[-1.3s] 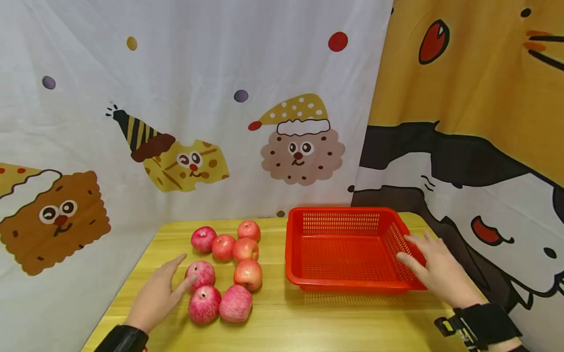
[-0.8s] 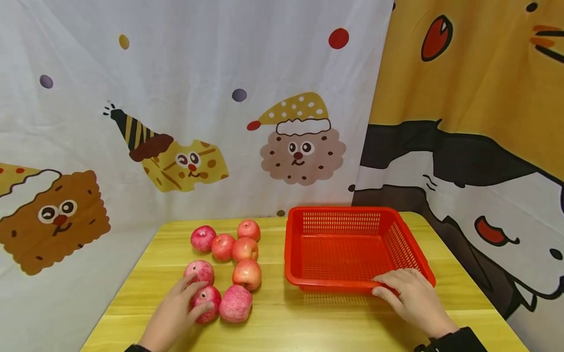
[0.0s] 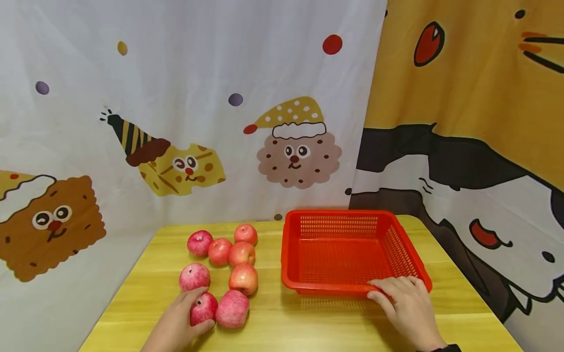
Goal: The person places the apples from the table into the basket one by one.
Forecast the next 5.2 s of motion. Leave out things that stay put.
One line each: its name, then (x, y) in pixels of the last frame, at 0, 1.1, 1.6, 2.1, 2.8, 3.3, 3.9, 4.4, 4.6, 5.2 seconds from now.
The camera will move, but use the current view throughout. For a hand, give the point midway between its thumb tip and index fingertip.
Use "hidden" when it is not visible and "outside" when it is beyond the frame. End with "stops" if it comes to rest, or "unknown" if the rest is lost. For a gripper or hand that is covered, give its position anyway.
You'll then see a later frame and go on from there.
dark pink streaked apple: (203, 308) (282, 264) (309, 264) (312, 272) (315, 268) stops
large pale pink apple: (232, 309) (232, 309) (232, 309) (232, 309) (232, 309) (232, 309) (236, 306) (235, 298) (252, 282) (322, 252)
left hand: (212, 308) (288, 263) (319, 263) (319, 271) (291, 268) (246, 295) (245, 301) (240, 295) (254, 280) (324, 247)

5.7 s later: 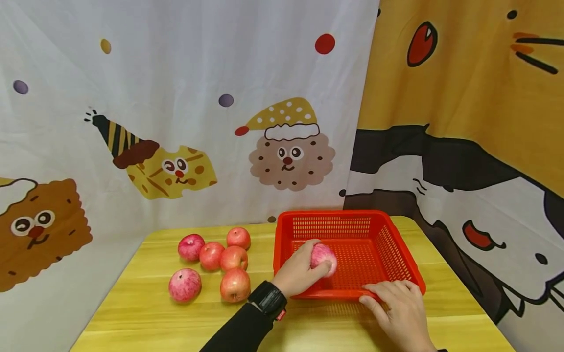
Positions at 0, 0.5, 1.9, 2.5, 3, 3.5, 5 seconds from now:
large pale pink apple: (323, 260) (316, 251) (346, 258) stops
red-yellow apple: (235, 285) (235, 285) (235, 285) (234, 288) (226, 299) (262, 266) (296, 260)
red plastic basket: (342, 255) (342, 255) (338, 250) (326, 252) (321, 251) stops
left hand: (328, 253) (317, 243) (316, 258) (246, 288) (237, 296) (269, 261) (247, 266)
right hand: (364, 295) (364, 295) (362, 300) (350, 301) (342, 293) (359, 290) (360, 291)

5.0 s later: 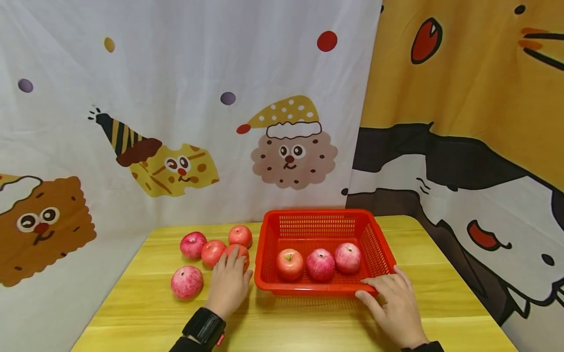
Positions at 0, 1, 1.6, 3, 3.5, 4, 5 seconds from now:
orange-red apple: (236, 256) (239, 258) (243, 265) (296, 270) (306, 273) stops
pink mottled apple: (187, 283) (187, 283) (187, 283) (187, 283) (187, 283) (190, 282) (260, 258)
left hand: (248, 264) (249, 256) (248, 261) (292, 268) (263, 252) (205, 278) (271, 256)

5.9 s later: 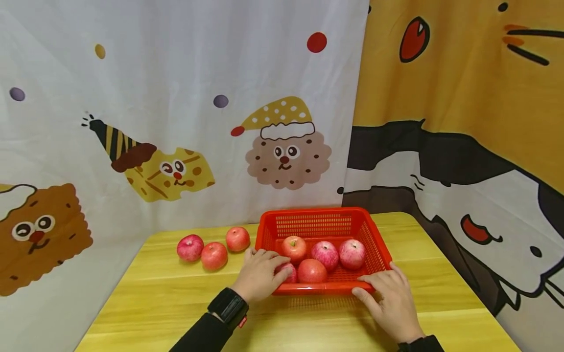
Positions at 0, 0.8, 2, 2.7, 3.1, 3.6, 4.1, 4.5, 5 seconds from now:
coral red apple: (214, 256) (214, 256) (224, 251) (278, 238) stops
left hand: (292, 267) (269, 244) (233, 247) (289, 236) (288, 236) (285, 235) (286, 242) (280, 231) (214, 231)

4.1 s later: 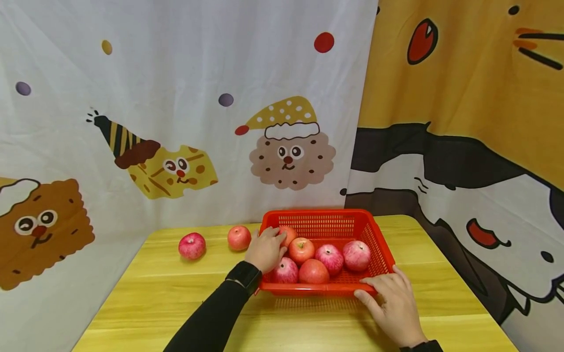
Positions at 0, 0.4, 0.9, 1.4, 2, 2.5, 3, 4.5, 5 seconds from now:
crimson apple: (192, 246) (192, 246) (192, 246) (207, 234) (224, 219) (313, 227) (322, 235) stops
left hand: (288, 242) (283, 231) (217, 230) (204, 250) (232, 217) (323, 223) (331, 237) (246, 226) (246, 233)

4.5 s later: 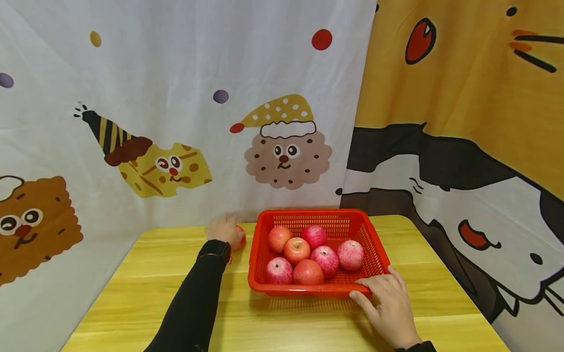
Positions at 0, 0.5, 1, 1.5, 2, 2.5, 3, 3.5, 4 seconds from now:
left hand: (241, 226) (241, 233) (242, 235) (242, 236) (242, 237) (242, 239) (243, 241) stops

